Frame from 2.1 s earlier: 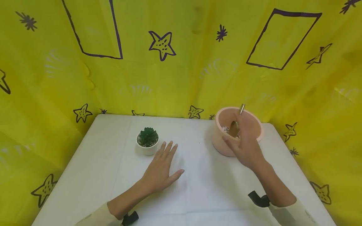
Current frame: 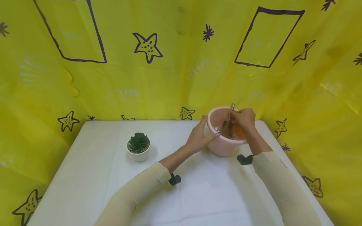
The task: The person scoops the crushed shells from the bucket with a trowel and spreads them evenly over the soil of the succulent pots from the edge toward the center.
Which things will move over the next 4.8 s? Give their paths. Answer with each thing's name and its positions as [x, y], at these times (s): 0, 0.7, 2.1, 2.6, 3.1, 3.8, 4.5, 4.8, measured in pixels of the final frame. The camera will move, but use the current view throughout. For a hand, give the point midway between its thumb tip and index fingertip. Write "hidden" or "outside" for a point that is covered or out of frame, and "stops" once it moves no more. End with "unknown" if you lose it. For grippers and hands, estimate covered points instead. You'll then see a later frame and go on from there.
right hand: [234, 114] [236, 114] [242, 113] [239, 116] [238, 118] [237, 120] stops

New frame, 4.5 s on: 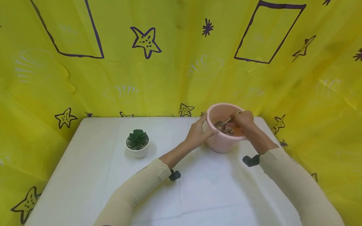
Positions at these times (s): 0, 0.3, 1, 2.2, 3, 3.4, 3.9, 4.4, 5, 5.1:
metal trowel: [221, 126] [220, 125] [221, 123] [223, 119] [224, 118] [225, 117] [227, 117] [228, 116] [231, 115] [232, 115]
right hand: [235, 118] [235, 116] [237, 114] [241, 112] [243, 111] [244, 111] [246, 110] [249, 110] [254, 111] [254, 111]

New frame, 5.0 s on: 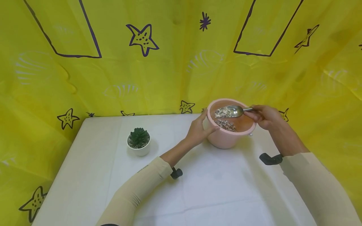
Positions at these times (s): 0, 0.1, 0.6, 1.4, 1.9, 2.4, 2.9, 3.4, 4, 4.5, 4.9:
metal trowel: [232, 111] [233, 111] [236, 109] [238, 109] [236, 109] [229, 107] [219, 107] [209, 107] [198, 107] [185, 108] [178, 110]
left hand: [215, 117] [215, 117] [215, 117] [215, 117] [215, 118] [215, 117] [205, 116] [194, 115] [173, 114] [148, 118] [136, 126]
right hand: [255, 106] [255, 107] [259, 107] [262, 107] [260, 107] [253, 105] [244, 104] [234, 103] [220, 101] [207, 101] [200, 103]

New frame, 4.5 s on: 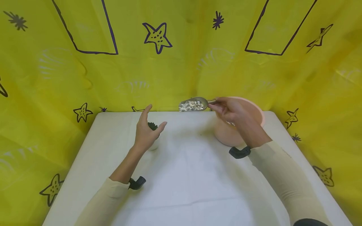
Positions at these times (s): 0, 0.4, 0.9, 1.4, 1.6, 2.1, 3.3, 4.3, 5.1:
metal trowel: [196, 105] [189, 107] [183, 110] [178, 114] [176, 117] [176, 123] stops
left hand: [161, 114] [149, 121] [147, 128] [148, 134] stops
right hand: [217, 99] [210, 100] [204, 103] [199, 107] [197, 110] [195, 115] [193, 117] [192, 113] [192, 112]

